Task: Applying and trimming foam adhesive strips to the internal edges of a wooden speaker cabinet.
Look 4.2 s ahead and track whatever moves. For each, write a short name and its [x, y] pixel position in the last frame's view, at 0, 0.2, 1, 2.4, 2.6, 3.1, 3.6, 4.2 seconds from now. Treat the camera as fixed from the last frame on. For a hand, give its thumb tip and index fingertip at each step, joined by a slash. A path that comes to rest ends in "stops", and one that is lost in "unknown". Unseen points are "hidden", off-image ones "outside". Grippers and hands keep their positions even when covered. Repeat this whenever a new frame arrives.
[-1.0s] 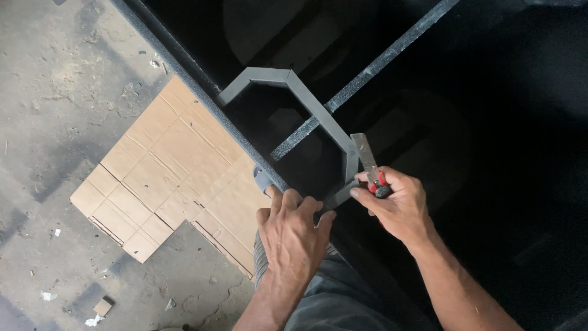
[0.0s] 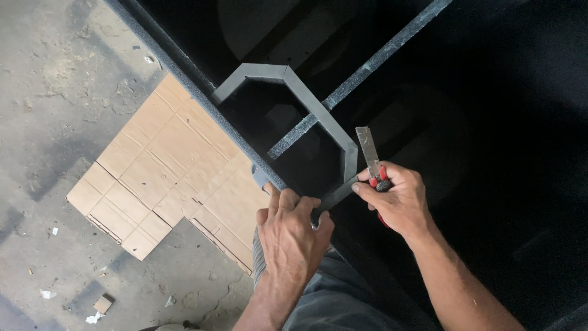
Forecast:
red utility knife: [377, 174] [377, 174] [412, 186] [381, 207] [375, 203] [423, 220] [376, 171] [387, 192]
short gray foam strip: [337, 196] [337, 196] [345, 193] [339, 196] [339, 195] [345, 190] [349, 188] hidden
left hand: [326, 215]/[316, 204] [321, 213]/[314, 202] [344, 211]/[330, 203] [339, 211]/[345, 190] [336, 209]/[345, 189] [362, 208]/[345, 194] [367, 200]/[354, 200] [359, 190]/[352, 190]
right hand: [356, 190]/[359, 185] [355, 189]/[359, 186] [407, 201]/[406, 181] [386, 222]/[382, 195] [381, 217]/[377, 191] [424, 232]/[422, 211] [356, 182]/[355, 173] [368, 206]/[367, 195]

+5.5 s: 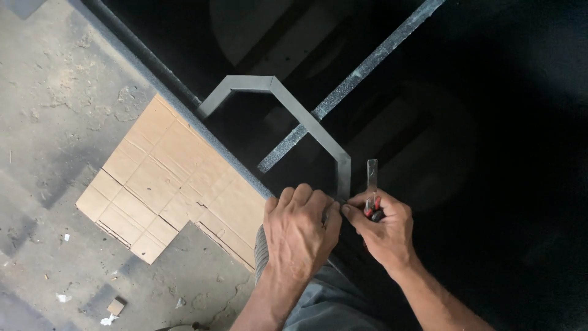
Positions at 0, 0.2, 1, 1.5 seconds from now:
red utility knife: [372, 204] [373, 202] [371, 194] [350, 205]
left hand: [331, 205]/[323, 215] [333, 205]/[324, 215] [330, 221]/[310, 203] [239, 263]/[242, 261]
right hand: [344, 209]/[349, 210] [343, 207]/[350, 211] [339, 202]/[355, 206] [312, 223]/[353, 211]

